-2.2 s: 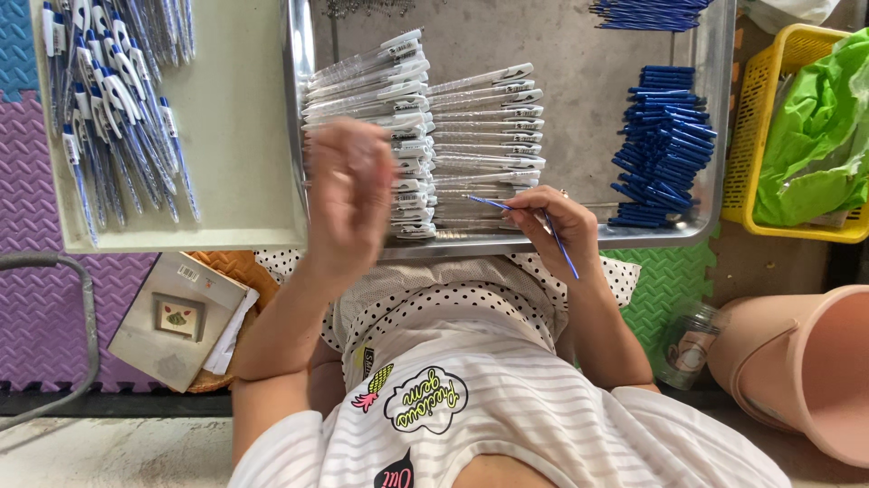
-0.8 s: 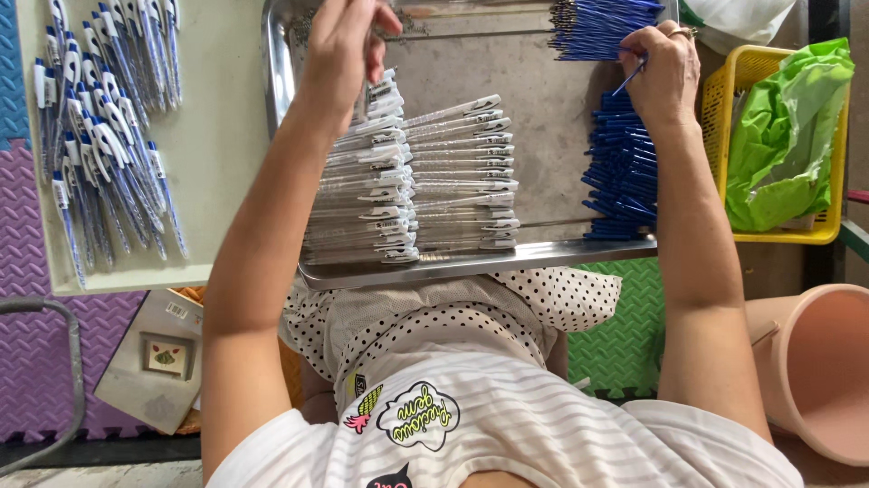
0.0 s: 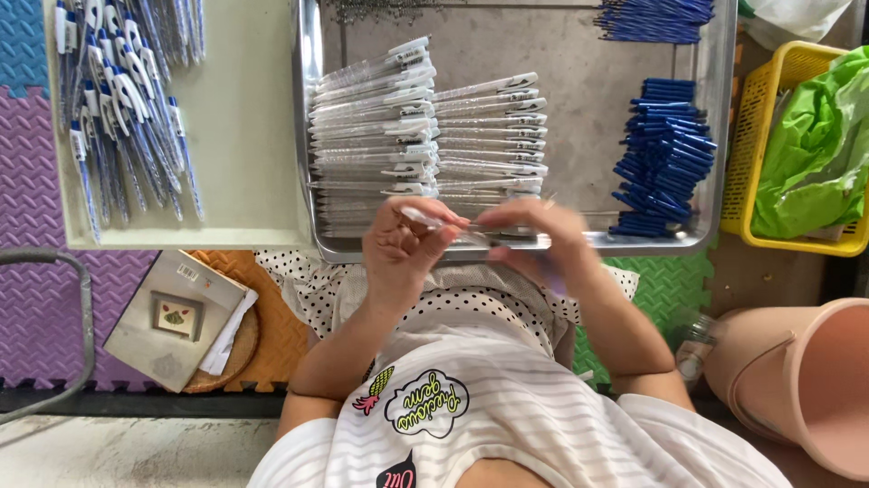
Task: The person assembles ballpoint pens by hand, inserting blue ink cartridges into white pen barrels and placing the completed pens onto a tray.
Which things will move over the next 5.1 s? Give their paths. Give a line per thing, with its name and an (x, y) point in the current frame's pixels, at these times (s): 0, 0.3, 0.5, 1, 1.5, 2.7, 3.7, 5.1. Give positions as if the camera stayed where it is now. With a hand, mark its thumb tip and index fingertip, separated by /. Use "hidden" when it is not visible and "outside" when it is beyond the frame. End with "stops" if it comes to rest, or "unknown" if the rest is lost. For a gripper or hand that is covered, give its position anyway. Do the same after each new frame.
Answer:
thin blue rod tool: (554, 278) (565, 200) (536, 198) (584, 223) (659, 163) (598, 259) (530, 363) (670, 209)
clear pen barrel with white clip: (455, 228) (491, 168) (477, 172) (497, 173) stops
clear pen barrel with white clip: (185, 156) (185, 156) (185, 156) (185, 156) (189, 110) (457, 271) (446, 265) (471, 291)
blue pen plunger: (172, 102) (172, 102) (172, 102) (172, 102) (170, 39) (448, 225) (434, 244) (575, 187)
left hand: (456, 230)/(444, 210) (332, 219)/(301, 187) (206, 211)/(157, 197) (194, 148)/(178, 132) (224, 183)/(211, 157) (473, 288)/(481, 242) (468, 288)/(458, 250) (472, 310)/(492, 275)
right hand: (493, 237)/(492, 215) (530, 180)/(527, 168) (511, 178)/(508, 160) (573, 182)/(542, 155) (625, 170)/(611, 155) (525, 260)/(529, 252) (466, 289)/(464, 301) (607, 191)/(597, 185)

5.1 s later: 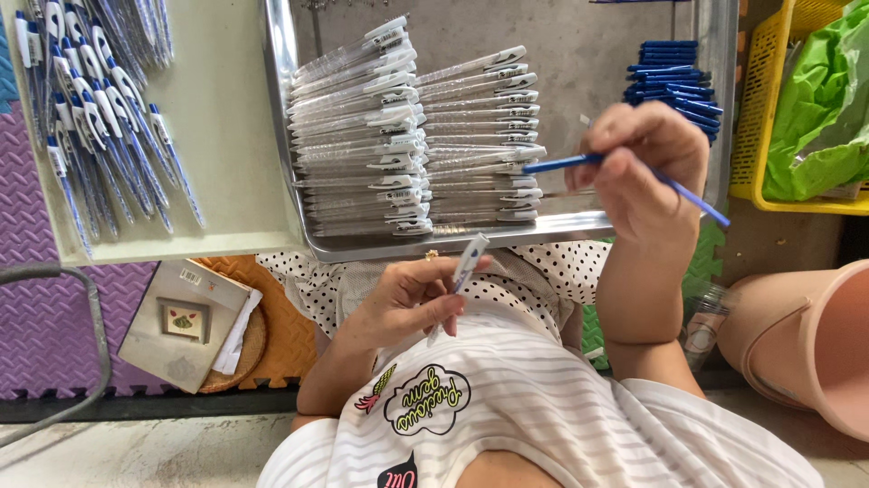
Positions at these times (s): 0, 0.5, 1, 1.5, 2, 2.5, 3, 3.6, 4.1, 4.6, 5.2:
thin blue rod tool: (665, 180) (711, 210) (569, 255) (529, 239) (540, 246) (544, 246) (582, 201) (704, 39) (681, 4) (539, 209) (604, 217)
clear pen barrel with white clip: (458, 282) (456, 269) (476, 273) (407, 219) (338, 216) (393, 221) (374, 84) (383, 142) (391, 194) (483, 179) (481, 187)
blue pen plunger: (562, 164) (687, 166) hidden hidden hidden hidden hidden hidden hidden hidden hidden
blue ink refill: hidden hidden hidden (435, 219) (468, 222) (469, 222) (515, 159) (672, 12) outside hidden hidden
clear pen barrel with white clip: (175, 163) (175, 163) (175, 163) (175, 163) (175, 163) (175, 163) (175, 163) (175, 163) (175, 163) (175, 163) (166, 141)
left hand: (464, 299)/(484, 261) (460, 287)/(475, 247) (477, 291)/(479, 234) (395, 228)/(397, 208) (315, 225)/(330, 197) (429, 237)/(423, 211) (423, 91)/(422, 86) outside (376, 186)/(373, 163) (375, 235)/(344, 200) (182, 145)/(151, 132)
right hand: (597, 166)/(587, 159) (695, 165)/(699, 161) (512, 241)/(509, 207) (473, 225)/(467, 215) (486, 227)/(482, 218) (488, 221)/(487, 214) (547, 164)/(542, 161) (670, 20)/(672, 14) outside (512, 181)/(504, 174) (612, 186)/(563, 155)

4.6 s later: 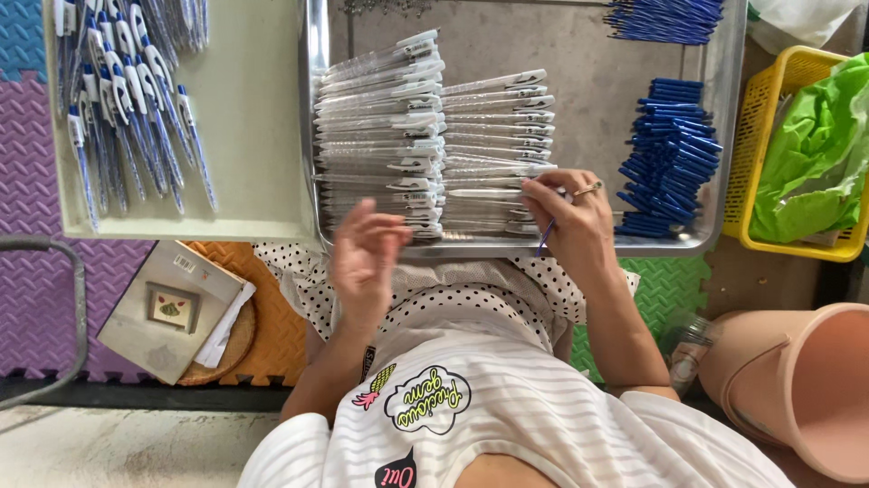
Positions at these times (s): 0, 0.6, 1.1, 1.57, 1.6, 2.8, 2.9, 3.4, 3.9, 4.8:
thin blue rod tool: (550, 228) (614, 240) (655, 196) (579, 309) (574, 312) (542, 331) (537, 340) (577, 267) (574, 244) (710, 226)
clear pen barrel with white clip: (198, 146) (191, 127) (235, 163) (468, 292) (471, 292) (458, 262) (457, 260) (465, 252) (485, 266) (461, 271)
blue pen plunger: (182, 91) (179, 89) (173, 105) (460, 232) (465, 232) (454, 239) (454, 238) (480, 223) (515, 234) (688, 190)
left hand: (393, 237)/(367, 200) (208, 133)/(181, 117) (227, 154)/(210, 123) (463, 298)/(466, 227) (465, 298)/(467, 228) (466, 289)/(452, 233) (465, 285)/(451, 233) (466, 280)/(464, 238) (476, 290)/(486, 252) (461, 282)/(472, 244)
right hand: (526, 199)/(520, 191) (624, 211)/(578, 179) (608, 180)/(614, 180) (499, 296)/(521, 302) (496, 296)/(517, 301) (470, 278)/(474, 289) (468, 278)/(468, 291) (552, 249)/(525, 218) (530, 219)/(510, 221) (701, 197)/(706, 191)

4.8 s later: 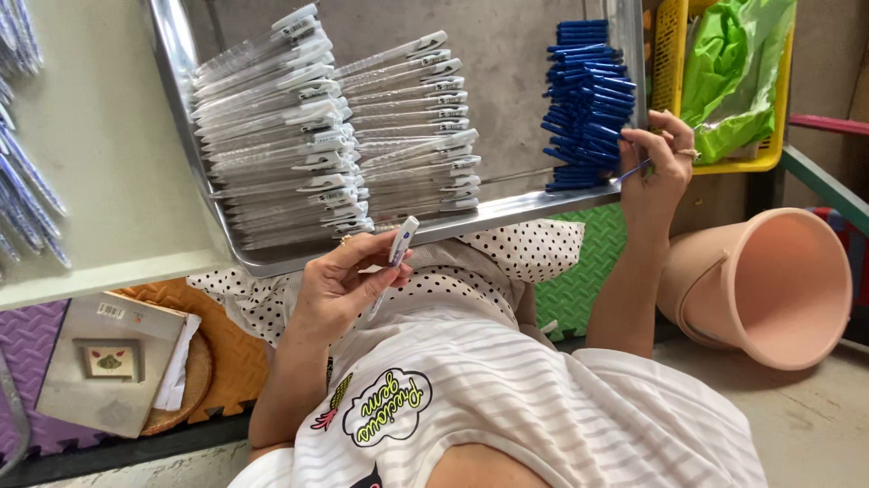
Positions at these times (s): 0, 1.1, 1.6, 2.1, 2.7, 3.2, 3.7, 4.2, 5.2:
thin blue rod tool: (635, 168) (489, 247) (509, 243) (504, 207) (508, 202) (515, 197) (604, 104) outside outside
clear pen barrel with white clip: (392, 266) (353, 230) (303, 234) (273, 236) hidden hidden (318, 312) outside outside
blue ink refill: hidden (393, 230) (441, 219) (461, 180) (461, 168) (471, 160) (543, 59) outside hidden
left hand: (397, 276)/(399, 234) (329, 241)/(331, 222) (268, 233)/(289, 213) (275, 242)/(288, 238) (383, 277)/(392, 264) (367, 274)/(369, 260) (318, 305)/(334, 295) outside outside
right hand: (622, 140)/(626, 133) (431, 227)/(429, 218) (455, 215)/(451, 210) (467, 190)/(466, 187) (468, 181)/(470, 178) (478, 176)/(476, 173) (557, 61)/(557, 57) outside outside

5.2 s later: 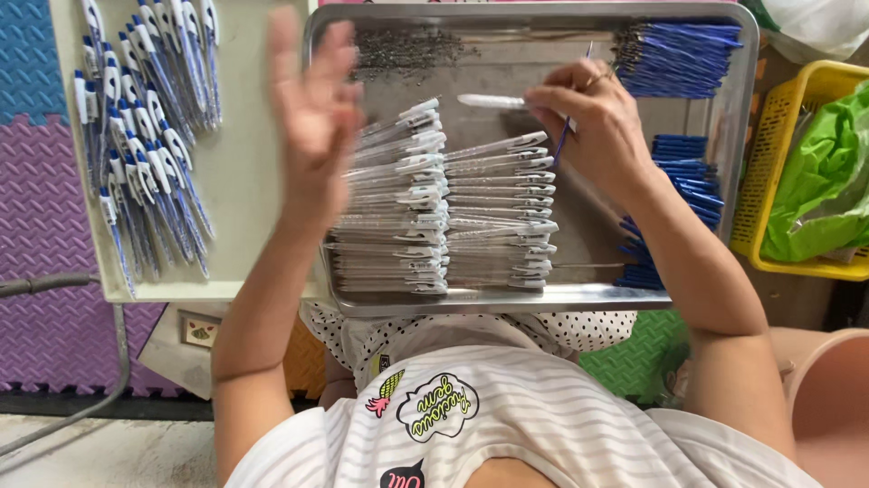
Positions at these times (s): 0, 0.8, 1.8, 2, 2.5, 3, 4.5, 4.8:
thin blue rod tool: (568, 119) (550, 170) (596, 312) (583, 339) (579, 347) (565, 368) (635, 199) (587, 258)
clear pen barrel with white clip: (505, 103) (498, 147) stops
clear pen barrel with white clip: hidden hidden (473, 287) (475, 278) (461, 280) (472, 263) (495, 257) (501, 251)
blue pen plunger: hidden hidden (449, 229) (456, 242) (447, 262) (459, 252) (568, 203) (526, 254)
left hand: (351, 114)/(281, 23) (225, 54)/(212, 36) (472, 297)/(468, 230) (475, 297)/(474, 240) (468, 302)/(464, 253) (478, 283)/(468, 243) (497, 274)/(503, 239) (497, 271)/(503, 238)
right hand: (532, 107)/(525, 94) (519, 147)/(502, 122) (502, 293)/(525, 298) (491, 298)/(508, 311) (489, 298)/(493, 306) (495, 283)/(498, 296) (585, 195)/(578, 190) (544, 249)/(541, 235)

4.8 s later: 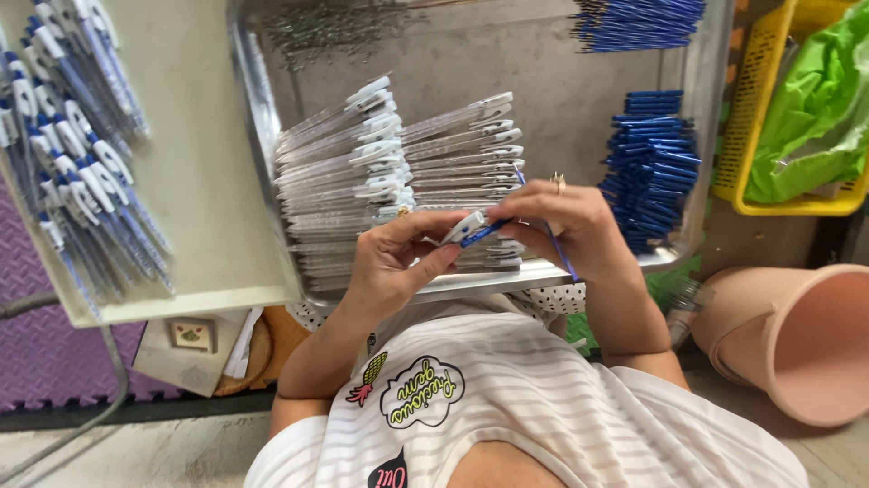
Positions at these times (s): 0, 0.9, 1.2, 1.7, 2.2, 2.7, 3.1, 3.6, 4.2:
thin blue rod tool: (550, 230) (599, 219) (551, 179) (539, 178) (547, 161) (568, 149) (713, 95) outside (539, 145)
clear pen barrel with white clip: (459, 232) (473, 228) (430, 195) (344, 163) (406, 150) (370, 92) (337, 18) (356, 82) (452, 151)
blue ink refill: hidden hidden (449, 190) (467, 166) (480, 146) (495, 112) (657, 11) outside hidden
left hand: (457, 253)/(461, 217) (475, 243)/(473, 210) (409, 213)/(443, 184) (328, 167)/(350, 140) (425, 153)/(436, 143) (404, 79)/(401, 94) (389, 31)/(374, 9) (329, 55)/(326, 32) (350, 144)/(308, 85)
right hand: (505, 224)/(500, 211) (546, 202)/(541, 174) (493, 170)/(486, 160) (483, 169)/(480, 156) (498, 149)/(498, 141) (535, 112)/(534, 111) (683, 43)/(689, 49) outside (491, 149)/(485, 139)

